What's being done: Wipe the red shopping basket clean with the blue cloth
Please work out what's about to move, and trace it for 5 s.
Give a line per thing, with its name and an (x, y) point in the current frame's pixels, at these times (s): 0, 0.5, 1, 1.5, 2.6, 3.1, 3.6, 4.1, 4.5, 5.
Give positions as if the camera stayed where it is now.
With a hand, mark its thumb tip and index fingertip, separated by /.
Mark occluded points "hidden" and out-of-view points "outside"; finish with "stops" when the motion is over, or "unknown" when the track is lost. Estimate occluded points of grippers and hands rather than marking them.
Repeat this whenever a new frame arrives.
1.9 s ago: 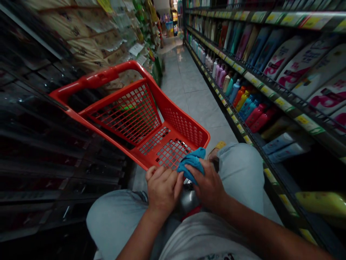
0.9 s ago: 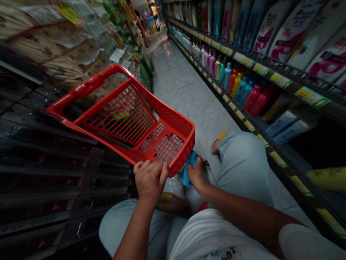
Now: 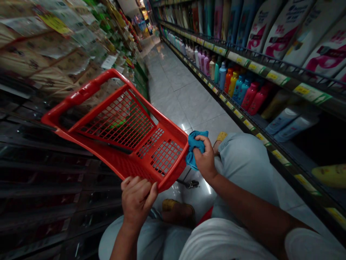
red shopping basket cart: (131, 137) (133, 139) (130, 140) (133, 138) (140, 131) (140, 131) (139, 133) (138, 129) stops
blue cloth: (195, 147) (191, 157) (185, 165) (181, 155) (176, 162) (175, 161) (177, 155) (166, 149) (172, 158) (169, 151)
left hand: (155, 181)/(151, 196) (141, 192)/(135, 208) (179, 163)/(175, 167) (166, 177)/(163, 181) (165, 176)/(163, 184) (165, 175)/(162, 184) (165, 174)/(161, 185) (156, 164)/(157, 169) stops
right hand: (196, 148)/(195, 140) (193, 155)/(189, 148) (185, 160)/(181, 152) (184, 156)/(180, 148) (177, 153)/(176, 155) (179, 152)/(178, 151) (174, 151)/(173, 149) (168, 152)/(167, 141) (175, 150)/(171, 155) (167, 153)/(170, 143)

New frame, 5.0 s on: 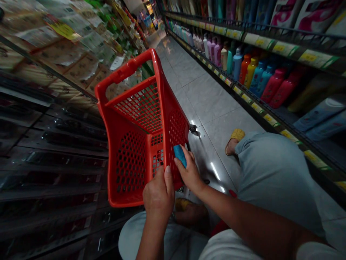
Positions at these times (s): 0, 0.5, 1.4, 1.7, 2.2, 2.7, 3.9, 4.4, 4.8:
red shopping basket cart: (145, 135) (146, 132) (155, 125) (154, 126) (151, 130) (150, 133) (146, 132) stops
blue cloth: (180, 155) (186, 166) (188, 160) (174, 153) (180, 152) (183, 151) (177, 119) (184, 110) (187, 118)
left hand: (168, 170)/(167, 176) (167, 175)/(167, 182) (156, 182)/(157, 191) (152, 185)/(152, 195) (149, 189)/(150, 200) (152, 141)/(154, 149) (154, 145)/(152, 153) (149, 148)/(147, 156) (149, 150)/(147, 156)
right hand: (177, 158)/(180, 146) (185, 169)/(180, 160) (187, 153)/(185, 145) (178, 152)/(174, 140) (181, 149)/(180, 140) (183, 146)/(183, 138) (180, 118)/(176, 109) (189, 112)/(188, 101) (191, 118)/(191, 109)

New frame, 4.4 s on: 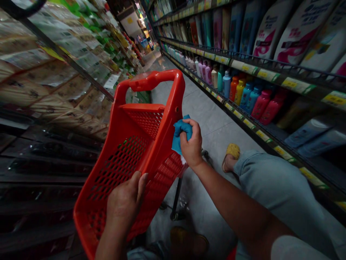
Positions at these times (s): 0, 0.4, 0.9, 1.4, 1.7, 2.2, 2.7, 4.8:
red shopping basket cart: (141, 155) (141, 157) (137, 160) (137, 166) (132, 170) (106, 190) (100, 194) hidden
blue cloth: (181, 134) (184, 142) (189, 133) (222, 99) (225, 94) (198, 105) (174, 93) (187, 220)
left hand: (142, 178)/(140, 185) (142, 181)/(139, 187) (137, 193)/(135, 195) (127, 205)/(130, 207) (140, 194)/(141, 194) (165, 192)/(164, 177) outside/(134, 236) unknown
right hand: (185, 136)/(185, 125) (188, 142)/(188, 132) (194, 130)/(193, 117) (222, 93)/(211, 71) (218, 87)/(203, 79) (198, 107)/(186, 104) (179, 103)/(165, 94) (192, 192)/(145, 181)

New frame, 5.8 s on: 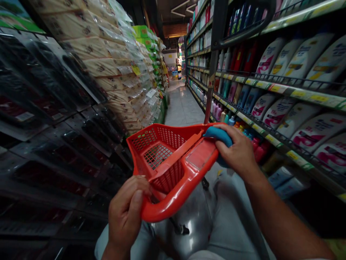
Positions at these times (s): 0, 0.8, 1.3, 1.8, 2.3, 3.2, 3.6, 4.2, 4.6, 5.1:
red shopping basket cart: (170, 162) (167, 195) (149, 212) (159, 189) (162, 180) (150, 172) (155, 168) (153, 159) (157, 158) (161, 158)
blue cloth: (219, 139) (226, 152) (209, 187) (193, 188) (178, 191) (169, 172) (167, 173) (172, 162) (175, 180) (176, 188)
left hand: (141, 192)/(152, 200) (69, 220)/(98, 204) (189, 203)/(189, 186) (158, 205)/(164, 206) (142, 207)/(141, 219) (121, 203)/(123, 216) (136, 211)/(146, 204) (151, 170)/(153, 168) (157, 170)/(157, 170) (161, 168)/(160, 171)
right hand: (217, 142)/(210, 128) (225, 149)/(224, 136) (208, 180)/(208, 168) (192, 179)/(191, 167) (179, 184)/(178, 173) (170, 168)/(167, 160) (168, 172)/(165, 162) (172, 163)/(171, 155) (175, 186)/(173, 176) (175, 191)/(176, 181)

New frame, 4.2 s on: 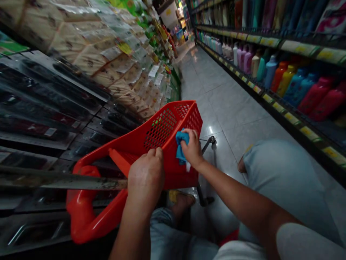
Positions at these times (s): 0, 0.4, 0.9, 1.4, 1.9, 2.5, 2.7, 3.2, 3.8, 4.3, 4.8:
red shopping basket cart: (154, 148) (158, 147) (162, 146) (166, 145) (167, 149) (167, 143) (168, 139) (170, 136) (168, 135) (165, 139) (160, 143)
blue cloth: (182, 144) (191, 162) (195, 168) (194, 150) (202, 150) (214, 149) (204, 143) (206, 134) (223, 134) (206, 146) (208, 153)
left hand: (154, 161)/(160, 156) (160, 159)/(164, 158) (164, 157)/(166, 159) (169, 160)/(171, 160) (171, 161)/(173, 155) (166, 155)/(162, 157) (182, 141)/(178, 143) (191, 133)/(185, 141) (186, 134)/(181, 141) (185, 136)/(182, 140) (215, 167)/(205, 151)
right hand: (182, 145)/(178, 137) (192, 168)/(188, 158) (196, 172)/(195, 161) (196, 157)/(195, 147) (203, 150)/(204, 142) (218, 144)/(221, 138) (206, 145)/(207, 135) (208, 136)/(208, 127) (225, 135)/(229, 128) (208, 143)/(209, 133) (213, 160)/(210, 141)

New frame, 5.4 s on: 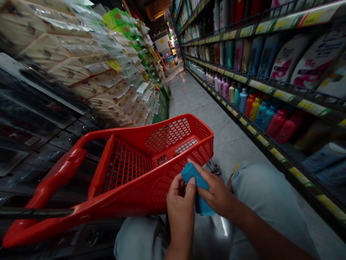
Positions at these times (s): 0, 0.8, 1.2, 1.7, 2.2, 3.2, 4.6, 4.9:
red shopping basket cart: (141, 166) (148, 159) (145, 162) (149, 158) (151, 162) (157, 166) (148, 178) (148, 180)
blue cloth: (197, 184) (214, 166) (220, 160) (225, 177) (217, 186) (217, 194) (201, 171) (195, 166)
left hand: (193, 175)/(193, 173) (195, 146)/(193, 145) (196, 157)/(195, 157) (189, 171)/(188, 174) (210, 189)/(210, 195) (189, 230)/(191, 235) (170, 251)/outside (169, 257)/outside

